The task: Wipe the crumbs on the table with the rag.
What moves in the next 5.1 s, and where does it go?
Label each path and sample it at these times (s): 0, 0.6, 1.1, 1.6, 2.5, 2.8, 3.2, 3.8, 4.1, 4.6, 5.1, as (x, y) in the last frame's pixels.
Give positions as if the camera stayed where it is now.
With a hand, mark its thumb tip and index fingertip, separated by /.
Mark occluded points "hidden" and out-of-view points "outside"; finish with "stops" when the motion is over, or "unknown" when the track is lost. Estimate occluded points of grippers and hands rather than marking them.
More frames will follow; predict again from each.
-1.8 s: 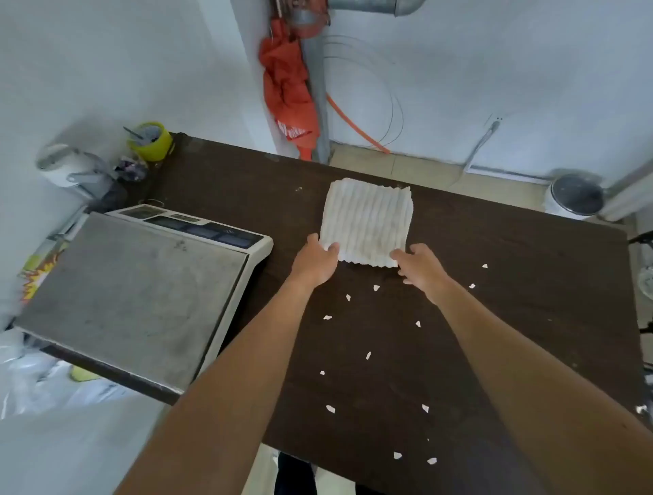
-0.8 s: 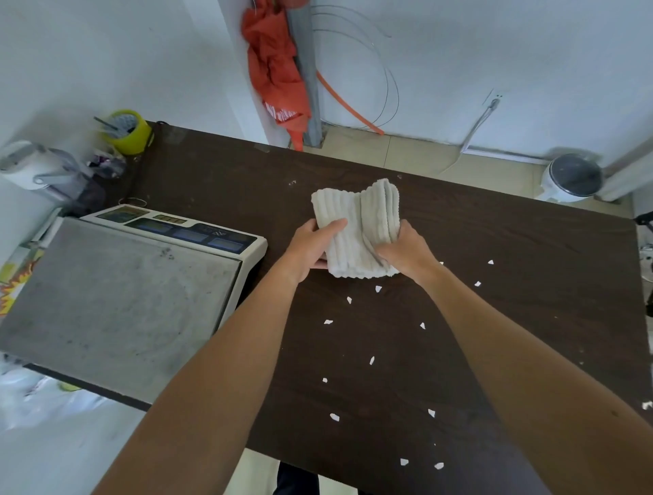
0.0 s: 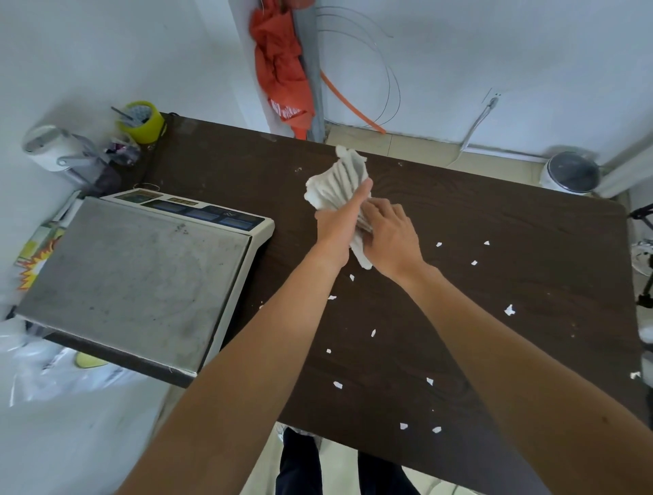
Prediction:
white ribbed rag: (342, 199) (330, 206) (349, 200) (350, 229) (370, 301) (382, 315) (332, 265) (303, 292) (295, 309) (309, 352) (375, 365)
white paper crumbs: (373, 333) (373, 333) (373, 333) (373, 333) (373, 333) (380, 343) (372, 333) (372, 333) (372, 333) (338, 383) (414, 402)
left hand: (377, 181)/(350, 205) (349, 211)/(328, 222) (365, 208)/(348, 188) (340, 250)/(341, 217) (375, 317)/(364, 292) (379, 325)/(363, 311) (321, 271)/(322, 251) (292, 308)/(282, 287) (284, 320)/(274, 304) (315, 362)/(291, 357) (384, 376)/(356, 367)
right hand: (366, 233)/(362, 204) (347, 254)/(356, 207) (373, 223)/(360, 192) (372, 240)/(359, 209) (399, 297)/(378, 288) (409, 306)/(390, 305) (356, 261)/(339, 254) (318, 290)/(303, 274) (311, 306)/(296, 290) (323, 335)/(305, 332) (392, 342)/(370, 342)

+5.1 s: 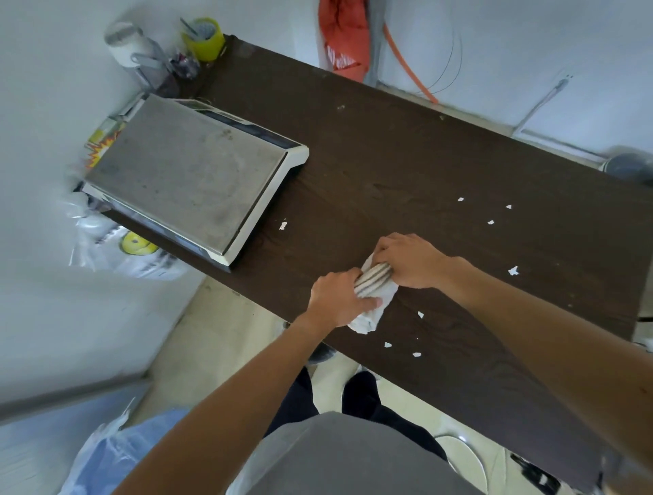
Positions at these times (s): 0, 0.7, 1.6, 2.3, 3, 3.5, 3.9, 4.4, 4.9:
white ribbed rag: (374, 287) (383, 256) (387, 173) (482, 146) (567, 192) (491, 179) (430, 172) (410, 199) (469, 209)
white paper crumbs: (403, 332) (410, 314) stops
left hand: (381, 295)/(358, 285) (384, 261)/(370, 255) (385, 180)/(368, 170) (466, 149)/(466, 129) (539, 173)/(564, 161) (466, 157)/(490, 142) (403, 158)/(419, 142) (397, 209)/(373, 209) (446, 212)/(438, 204)
right hand: (395, 270)/(375, 268) (403, 239)/(384, 238) (400, 157)/(381, 147) (516, 143)/(500, 124) (586, 203)/(597, 208) (506, 189)/(517, 197) (453, 181)/(456, 184) (434, 179)/(421, 173) (508, 205)/(493, 195)

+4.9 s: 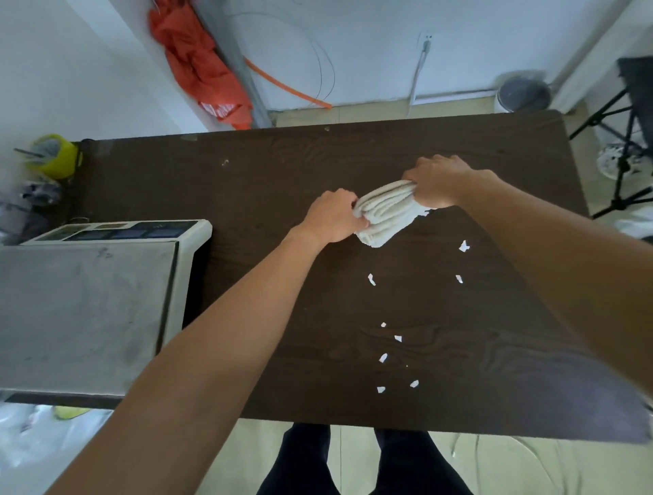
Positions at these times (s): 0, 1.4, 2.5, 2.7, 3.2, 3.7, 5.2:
white ribbed rag: (389, 209) (383, 296) (405, 237) (412, 225) (427, 131) (425, 123) (387, 293)
left hand: (368, 224)/(357, 218) (366, 306)/(366, 286) (389, 227)/(392, 221) (396, 213)/(400, 206) (409, 131)/(414, 104) (409, 130)/(412, 105) (367, 285)/(376, 263)
right hand: (423, 189)/(405, 183) (404, 290)/(408, 291) (421, 245)/(429, 234) (419, 242)/(431, 225) (445, 135)/(436, 108) (440, 129)/(435, 102) (406, 301)/(406, 291)

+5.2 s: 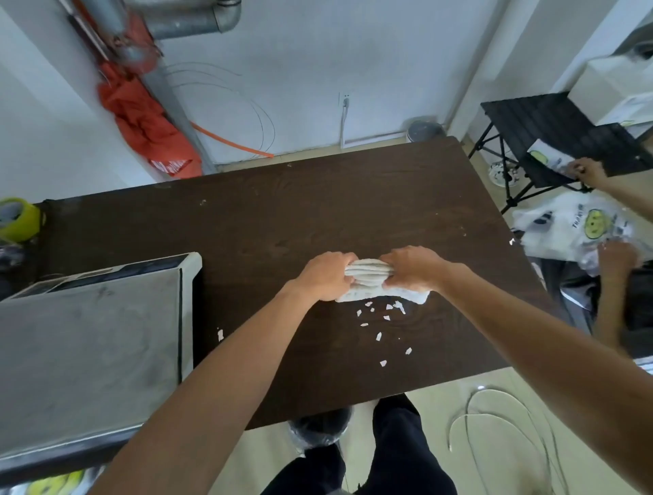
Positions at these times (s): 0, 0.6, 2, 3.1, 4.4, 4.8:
white ribbed rag: (371, 280) (400, 202) (449, 165) (473, 245) (420, 199) (384, 220)
left hand: (354, 275)/(357, 258) (385, 201)/(386, 182) (433, 162)/(433, 154) (452, 234)/(460, 226) (345, 273)/(328, 245) (354, 282)/(332, 243)
right hand: (387, 282)/(385, 276) (414, 205)/(404, 184) (462, 165)/(456, 160) (486, 253)/(487, 247) (436, 214)/(435, 192) (397, 238)/(393, 214)

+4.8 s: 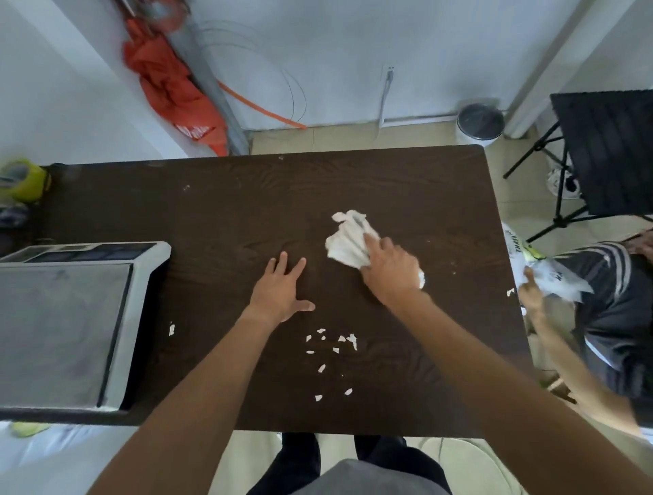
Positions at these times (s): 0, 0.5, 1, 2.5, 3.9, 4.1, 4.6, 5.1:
white ribbed rag: (357, 243) (395, 181) (328, 240) (392, 293) (453, 256) (460, 267) (485, 343) (443, 374)
left hand: (313, 304)/(301, 256) (312, 305)/(300, 255) (311, 304)/(299, 258) (343, 319)/(340, 284) (435, 298)/(446, 260) (440, 307)/(452, 272) (439, 384)/(469, 350) (388, 380)/(425, 358)
right hand: (367, 266)/(370, 237) (407, 199)/(411, 173) (341, 263)/(333, 232) (405, 318)/(402, 283) (472, 274)/(467, 243) (469, 295)/(477, 270) (480, 382)/(506, 357) (425, 391)/(456, 399)

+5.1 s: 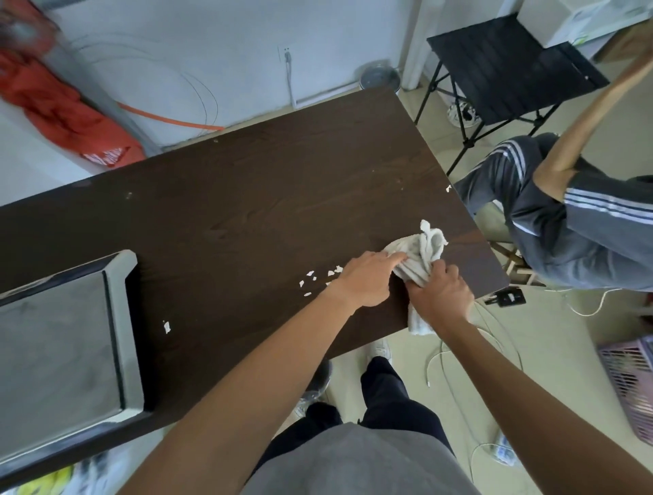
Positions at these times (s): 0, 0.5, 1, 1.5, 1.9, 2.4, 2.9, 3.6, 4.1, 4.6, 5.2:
white ribbed rag: (419, 259) (346, 246) (301, 269) (323, 302) (316, 244) (307, 191) (229, 235) (249, 286) (294, 294) (216, 277) (191, 319)
white paper crumbs: (318, 278) (318, 278) (322, 300) (348, 310) (343, 306) stops
left hand: (379, 280)/(402, 253) (303, 265)/(329, 233) (294, 287)/(283, 266) (322, 317)/(308, 306) (300, 254)/(291, 241) (284, 194)/(287, 178) (210, 241)/(202, 225) (262, 308)/(236, 296) (302, 313)/(280, 295) (199, 300)/(189, 279) (205, 341)/(178, 335)
right hand: (410, 281)/(436, 277) (352, 254)/(360, 250) (312, 264)/(311, 264) (335, 291)/(328, 293) (328, 243)/(318, 238) (312, 195)/(312, 179) (233, 229)/(238, 219) (263, 283)/(240, 276) (307, 284)/(285, 281) (237, 274)/(215, 254) (208, 301)/(182, 302)

